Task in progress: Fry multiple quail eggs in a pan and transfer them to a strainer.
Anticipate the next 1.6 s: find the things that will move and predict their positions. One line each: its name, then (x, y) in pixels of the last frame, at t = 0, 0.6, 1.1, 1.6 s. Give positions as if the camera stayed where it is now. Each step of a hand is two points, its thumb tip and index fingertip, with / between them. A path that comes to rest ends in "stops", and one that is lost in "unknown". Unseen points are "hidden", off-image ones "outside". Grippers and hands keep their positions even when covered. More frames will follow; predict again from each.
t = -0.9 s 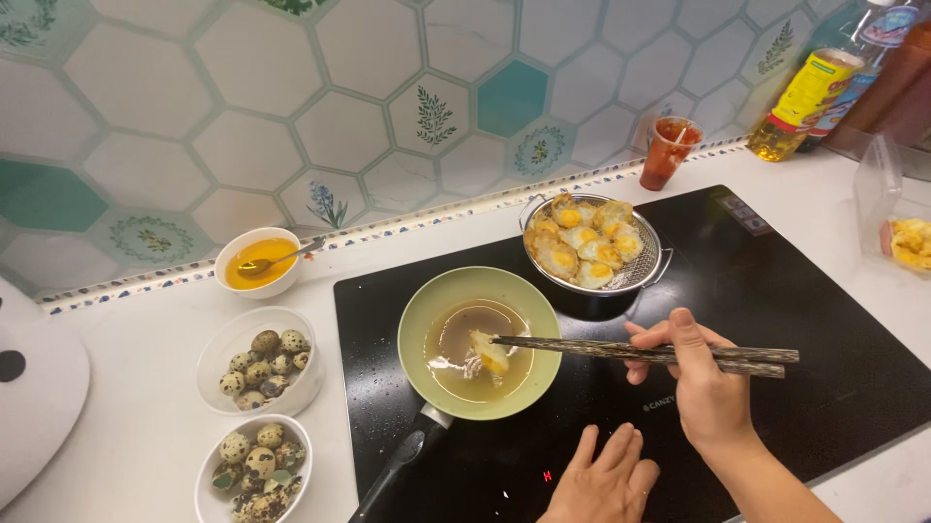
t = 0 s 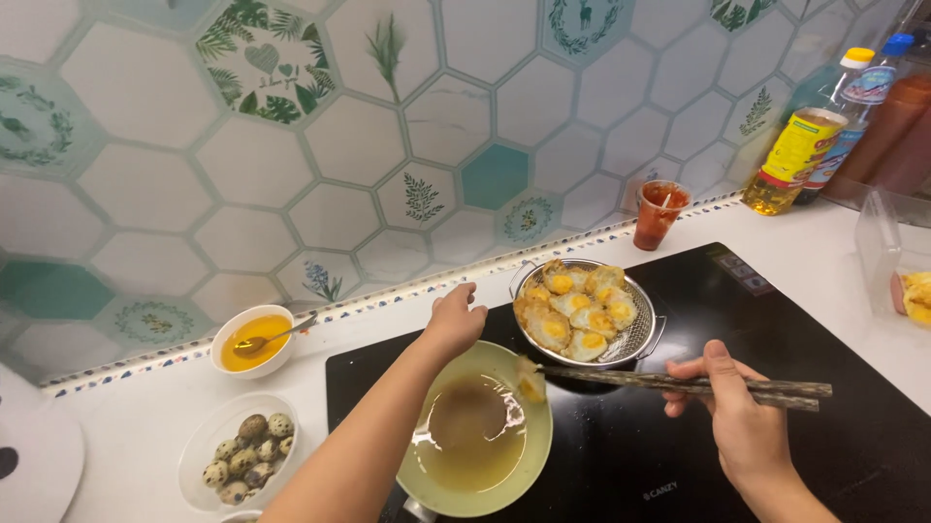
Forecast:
pair of dark chopsticks: (684, 385) (670, 387) (663, 376) (745, 290)
fried quail egg: (531, 382) (521, 395) (521, 405) (582, 315)
left hand: (482, 310)/(471, 286) (509, 297)/(501, 304) (516, 288)/(514, 292) (505, 287)/(505, 293)
right hand: (717, 348)/(676, 371) (694, 344)/(668, 378) (684, 334)/(662, 366) (811, 242)/(767, 278)

